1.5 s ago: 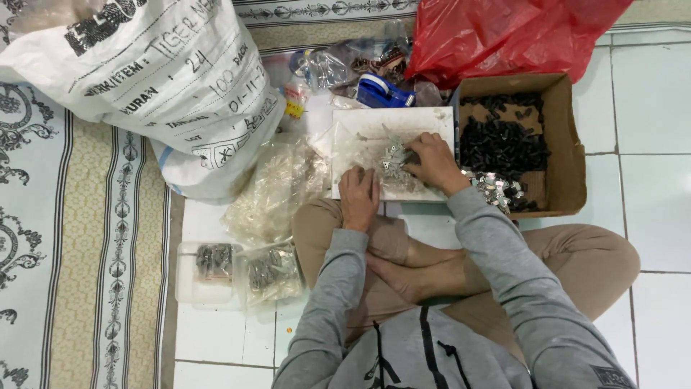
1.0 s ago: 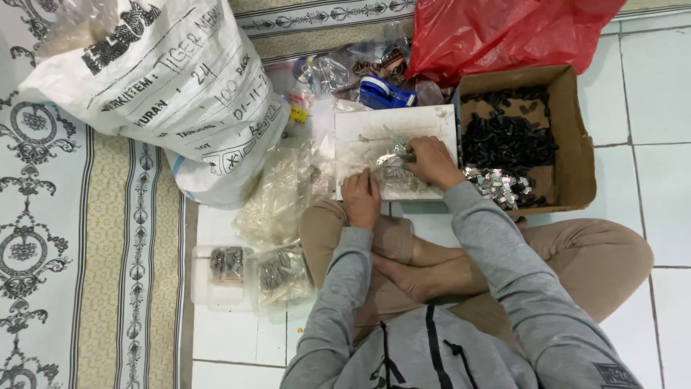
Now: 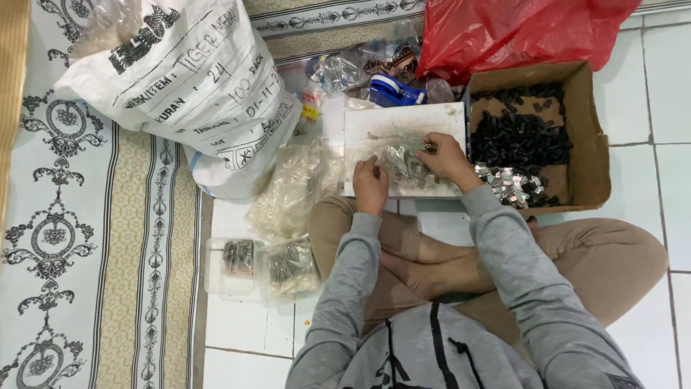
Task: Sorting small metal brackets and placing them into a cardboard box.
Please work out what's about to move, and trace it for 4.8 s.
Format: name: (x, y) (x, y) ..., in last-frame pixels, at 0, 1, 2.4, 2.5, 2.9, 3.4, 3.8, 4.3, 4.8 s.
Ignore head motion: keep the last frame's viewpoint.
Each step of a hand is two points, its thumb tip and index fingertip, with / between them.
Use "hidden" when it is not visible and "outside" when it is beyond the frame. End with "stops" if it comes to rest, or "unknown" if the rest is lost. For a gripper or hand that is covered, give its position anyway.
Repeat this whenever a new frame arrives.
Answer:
stack of small metal brackets: (377, 169) (389, 164) (365, 178) (365, 178) (369, 180) (368, 181) (370, 182) (376, 171) (383, 181)
small silver metal bracket: (426, 147) (397, 154) hidden hidden hidden hidden hidden hidden hidden
small silver metal bracket: hidden hidden hidden hidden hidden hidden (402, 148) (395, 166) (390, 172)
left hand: (380, 170)/(375, 158) (391, 164)/(393, 152) (367, 174)/(368, 165) (368, 175)/(367, 165) (373, 178)/(371, 165) (371, 178)/(369, 164) (372, 180)/(372, 166) (379, 166)/(380, 155) (383, 175)/(387, 168)
right hand: (418, 154)/(422, 142) (398, 163)/(397, 161) (397, 163)/(395, 145) (396, 167)/(397, 145) (409, 164)/(411, 150) (403, 162)/(408, 153) (412, 156)/(412, 153) (399, 173)/(402, 176) (392, 168)/(391, 173)

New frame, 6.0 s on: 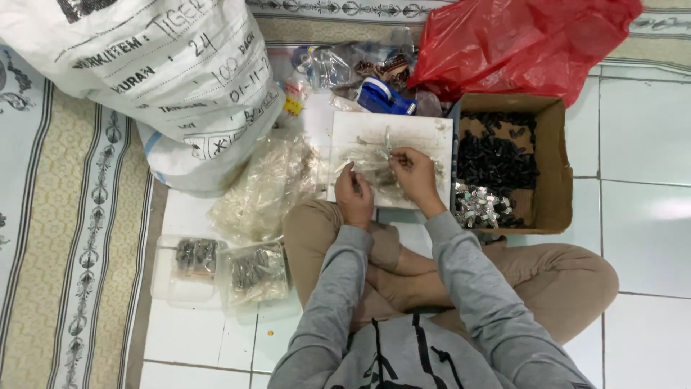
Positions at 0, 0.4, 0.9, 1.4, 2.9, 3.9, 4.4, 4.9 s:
stack of small metal brackets: (354, 180) (362, 182) (357, 182) (358, 183) (367, 186) (360, 190) (367, 191) (367, 190)
small silver metal bracket: hidden hidden (392, 153) (387, 152) (381, 173) hidden hidden hidden
left hand: (357, 175)/(352, 161) (375, 176)/(363, 163) (360, 177)/(356, 164) (363, 179)/(358, 167) (371, 180)/(371, 173) (365, 183)/(364, 175) (374, 187)/(369, 176) (370, 185)/(370, 173)
right hand: (392, 161)/(392, 150) (394, 147)/(396, 137) (385, 159)/(393, 146) (389, 158)/(392, 153) (378, 172)/(377, 165) (409, 175)/(411, 175) (409, 174)/(414, 169) (413, 189)/(407, 181)

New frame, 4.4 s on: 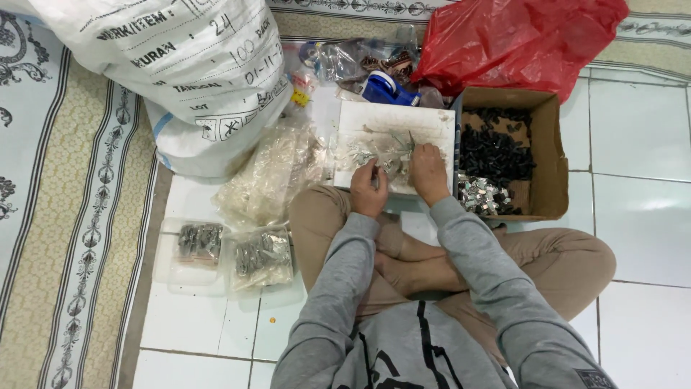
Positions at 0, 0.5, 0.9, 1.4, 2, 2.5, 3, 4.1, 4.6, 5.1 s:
small silver metal bracket: hidden (407, 167) (388, 161) hidden hidden hidden hidden hidden hidden hidden
small silver metal bracket: hidden hidden hidden hidden hidden hidden (408, 150) (384, 168) hidden hidden
left hand: (381, 169)/(377, 158) (378, 166)/(378, 155) (382, 167)/(384, 159) (366, 162)/(367, 154) (373, 162)/(371, 154) (379, 167)/(376, 156) (377, 169)/(376, 158) (376, 164)/(376, 157) (372, 169)/(372, 162) (371, 168)/(371, 163)
right hand: (413, 161)/(418, 157) (418, 174)/(412, 167) (388, 161)/(388, 156) (402, 156)/(408, 139) (402, 157)/(406, 153) (406, 163)/(407, 159) (418, 159)/(413, 150) (390, 178)/(388, 173) (405, 169)/(402, 158) (406, 165)/(410, 161)

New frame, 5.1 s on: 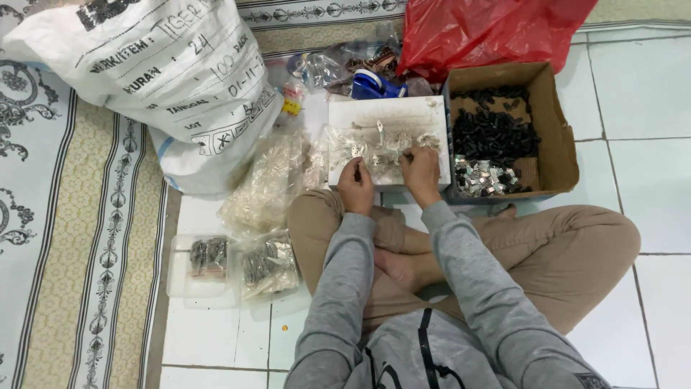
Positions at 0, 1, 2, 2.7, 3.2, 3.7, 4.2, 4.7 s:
small silver metal bracket: (406, 158) (391, 150) (390, 154) (372, 159) hidden hidden hidden hidden
right hand: (400, 158)/(404, 153) (393, 159)/(394, 150) (392, 164)/(393, 157) (376, 157)/(376, 150) (386, 165)/(391, 157) (399, 161)/(399, 164) (392, 141)/(392, 134) (395, 134)/(399, 125)

